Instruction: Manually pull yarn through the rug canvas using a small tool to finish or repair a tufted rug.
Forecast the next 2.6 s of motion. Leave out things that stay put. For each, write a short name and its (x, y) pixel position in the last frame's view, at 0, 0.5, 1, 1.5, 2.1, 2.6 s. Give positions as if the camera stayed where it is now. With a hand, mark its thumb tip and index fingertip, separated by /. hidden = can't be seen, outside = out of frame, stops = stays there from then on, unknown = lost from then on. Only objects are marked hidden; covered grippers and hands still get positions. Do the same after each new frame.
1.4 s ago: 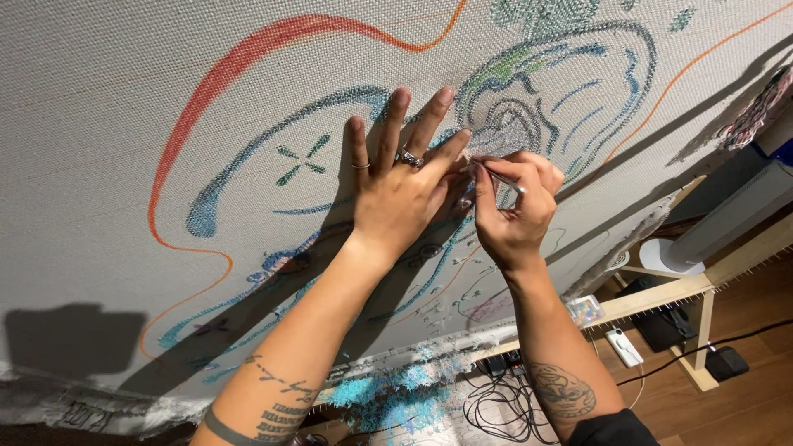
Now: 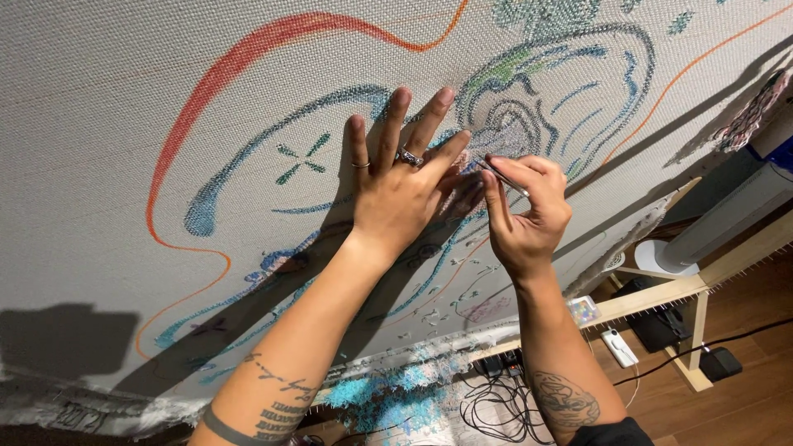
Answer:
small metal tweezers: (506, 180) (495, 181) (522, 183) (503, 182) (524, 185) (499, 190)
right hand: (485, 176)/(495, 163) (474, 175)/(480, 167) (505, 174)/(510, 167) (486, 171)/(492, 166) (503, 169)/(510, 166) (478, 180)/(482, 169)

